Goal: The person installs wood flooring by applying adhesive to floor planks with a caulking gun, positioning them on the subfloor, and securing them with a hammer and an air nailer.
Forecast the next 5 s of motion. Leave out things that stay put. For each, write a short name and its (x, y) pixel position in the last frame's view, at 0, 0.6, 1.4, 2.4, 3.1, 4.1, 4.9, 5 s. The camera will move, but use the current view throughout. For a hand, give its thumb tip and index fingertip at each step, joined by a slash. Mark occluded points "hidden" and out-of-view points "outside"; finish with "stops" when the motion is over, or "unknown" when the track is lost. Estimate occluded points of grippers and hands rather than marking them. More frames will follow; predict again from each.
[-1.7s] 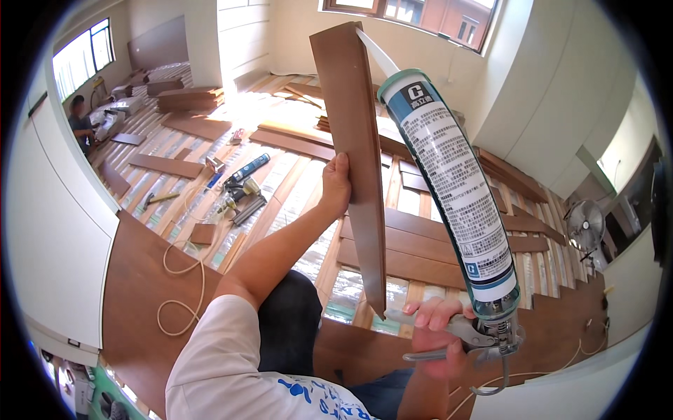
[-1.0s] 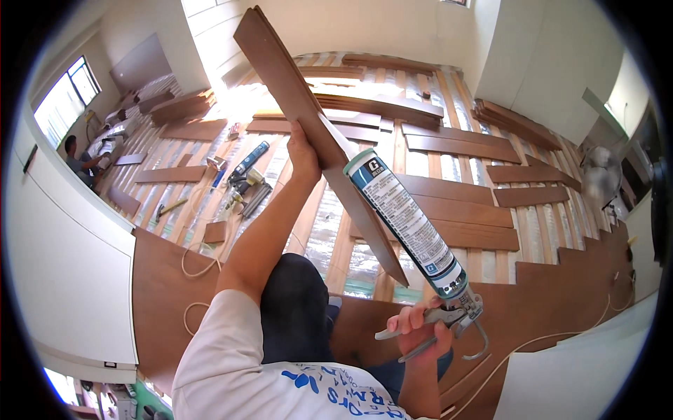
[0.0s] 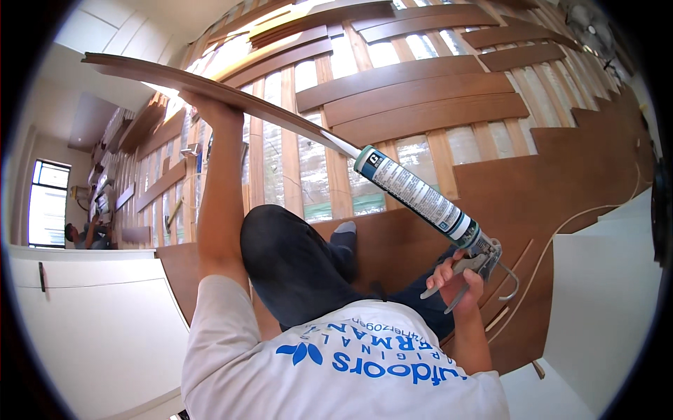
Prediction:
long brown floor plank: (226, 94) (238, 102) (243, 106) (253, 111) (259, 114) (261, 113) (282, 118) (281, 114)
caulking gun with teal tube: (423, 202) (446, 215) (453, 219) (464, 224) (468, 225) (465, 231) (504, 222) (526, 229)
left hand: (181, 97)/(205, 79) (175, 100)/(209, 76) (174, 101)/(191, 74) (171, 107)/(197, 74) (172, 107)/(195, 75) (174, 102)/(197, 73) (174, 92)/(203, 67) (181, 85)/(207, 66)
right hand: (472, 273)/(459, 257) (483, 275)/(471, 261) (484, 274)/(474, 262) (486, 272)/(477, 261) (486, 270)/(479, 259) (463, 274)/(463, 256) (476, 284)/(492, 261) (502, 280)/(514, 261)

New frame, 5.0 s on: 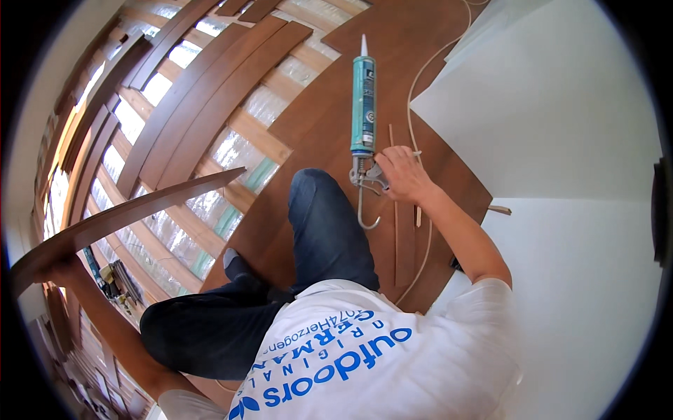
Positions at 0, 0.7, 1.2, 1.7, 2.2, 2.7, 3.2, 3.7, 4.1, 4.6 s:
long brown floor plank: (105, 223) (103, 224) (103, 199) (99, 227) (205, 215) (206, 221) (210, 223) (219, 230) (230, 236) (251, 246)
caulking gun with teal tube: (364, 124) (384, 135) (380, 133) (374, 132) stops
left hand: (36, 275)/(38, 240) (61, 263)/(61, 236) (75, 225)/(78, 204) (50, 209)/(66, 206) (184, 197)/(189, 209) (203, 212)/(200, 226) (190, 239)/(188, 235) (187, 252)/(187, 255) (173, 287)/(165, 288) (169, 319)/(173, 329)
right hand: (382, 183)/(377, 160) (388, 180)/(386, 159) (377, 184)/(383, 154) (316, 180)/(307, 167) (323, 174)/(317, 163) (319, 178)/(308, 165) (322, 181)/(311, 168) stops

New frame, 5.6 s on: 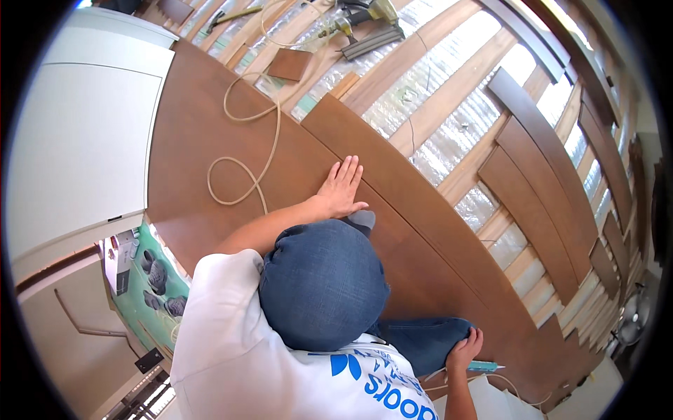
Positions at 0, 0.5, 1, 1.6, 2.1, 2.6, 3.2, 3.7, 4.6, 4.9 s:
claw hammer with yellow handle: (233, 15) (233, 15) (233, 15) (233, 15) (233, 15) (232, 9) (456, 140) (449, 170) (460, 183) (516, 244)
left hand: (364, 203)/(360, 165) (372, 178)/(366, 168) (338, 181)/(340, 176) (253, 72)/(246, 68) (258, 74)/(252, 68) (253, 80)/(249, 72) (299, 90)/(299, 83) (389, 171)/(391, 170) (381, 171)/(384, 169) (382, 170)/(386, 169)
right hand: (466, 339)/(474, 328) (428, 338)/(432, 328) (439, 176)/(446, 158) (416, 151)/(416, 130) (271, 1)/outside (235, 15)/(245, 11) (451, 145)/(456, 147) (452, 178)/(458, 170) (465, 200)/(471, 196) (515, 254)/(519, 250)

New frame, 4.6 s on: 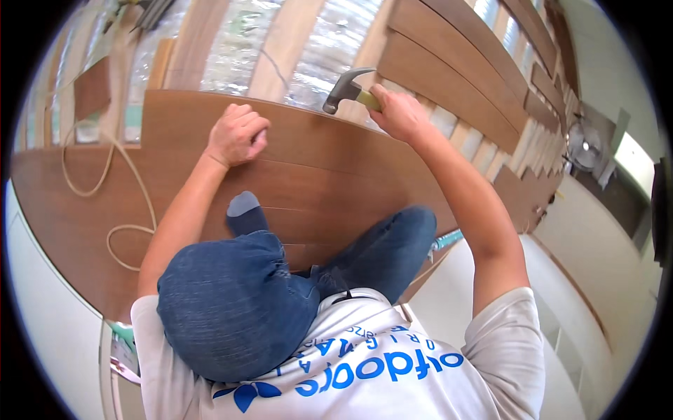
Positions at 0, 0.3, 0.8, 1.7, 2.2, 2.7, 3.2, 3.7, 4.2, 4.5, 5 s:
claw hammer with yellow handle: (365, 98) (452, 135) (453, 148) (122, 128) (106, 136) (121, 134) (116, 129) (119, 129) (106, 133) (95, 125) (195, 136)
left hand: (264, 131)/(266, 128) (263, 130)/(268, 128) (261, 127)/(265, 125) (135, 129)/(128, 121) (112, 135)/(102, 130) (124, 133)/(114, 128) (123, 130)/(114, 130) (126, 128)/(115, 126) (116, 131)/(108, 126) (111, 120)/(113, 124) (197, 75)/(202, 95)
right hand: (378, 113)/(383, 105) (452, 144)/(455, 138) (460, 154)/(455, 146) (364, 152)/(381, 127) (362, 153)/(379, 128) (362, 154)/(378, 129) (362, 154)/(378, 129) (360, 154)/(376, 128) (352, 153)/(368, 127) (347, 150)/(364, 123) (340, 147)/(357, 122)

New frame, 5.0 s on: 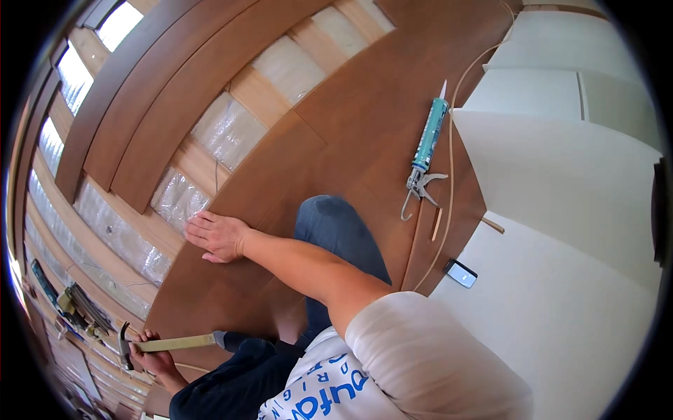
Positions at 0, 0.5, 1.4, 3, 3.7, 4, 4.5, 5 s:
claw hammer with yellow handle: (163, 344) (176, 343) (113, 324) (103, 263) (95, 273) stops
yellow-green air nailer: (80, 308) (80, 308) (80, 308) (80, 308) (81, 306) (80, 323) (122, 364) (129, 355)
left hand: (129, 337)/(140, 338) (147, 329)/(155, 327) (151, 322)/(144, 317) (160, 318)/(155, 316) (161, 317)/(157, 316) (161, 315)/(158, 315) (167, 328)/(163, 329) (143, 350)/(137, 334)
right hand: (207, 256)/(191, 232) (206, 252)/(190, 233) (122, 328)/(114, 321) (107, 268)/(102, 259) (72, 306)/(73, 289) (72, 316)/(75, 307) (125, 375)/(126, 361) (131, 356)/(133, 349)

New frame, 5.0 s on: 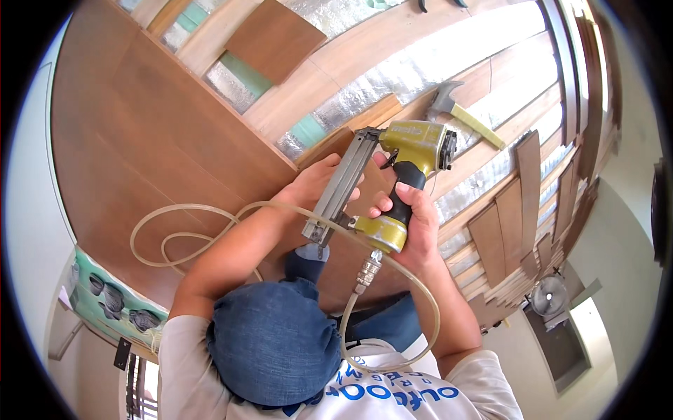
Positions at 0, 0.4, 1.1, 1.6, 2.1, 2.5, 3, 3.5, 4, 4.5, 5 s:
yellow-green air nailer: (400, 173) (400, 160) (419, 197) (430, 192) (354, 161) (348, 154) (414, 148) (446, 256) (437, 233) (436, 244) (464, 272)
left hand: (366, 175)/(382, 159) (355, 186)/(365, 178) (343, 194)/(343, 196) (354, 193)/(351, 196) (363, 186)/(376, 171) (358, 198)/(362, 193) (352, 202)/(349, 203) (408, 185)/(408, 187) (396, 177)/(401, 179) (393, 173)/(397, 177) (401, 180)/(407, 181)
right hand: (402, 185)/(395, 175) (394, 168)/(381, 160) (419, 201)/(411, 190) (411, 237)/(407, 186) (348, 201)/(337, 167) (349, 198)/(339, 175) (407, 199)/(408, 168) (443, 278)/(441, 251) (435, 254)/(430, 232) (430, 262)/(429, 245) (455, 287)/(458, 271)

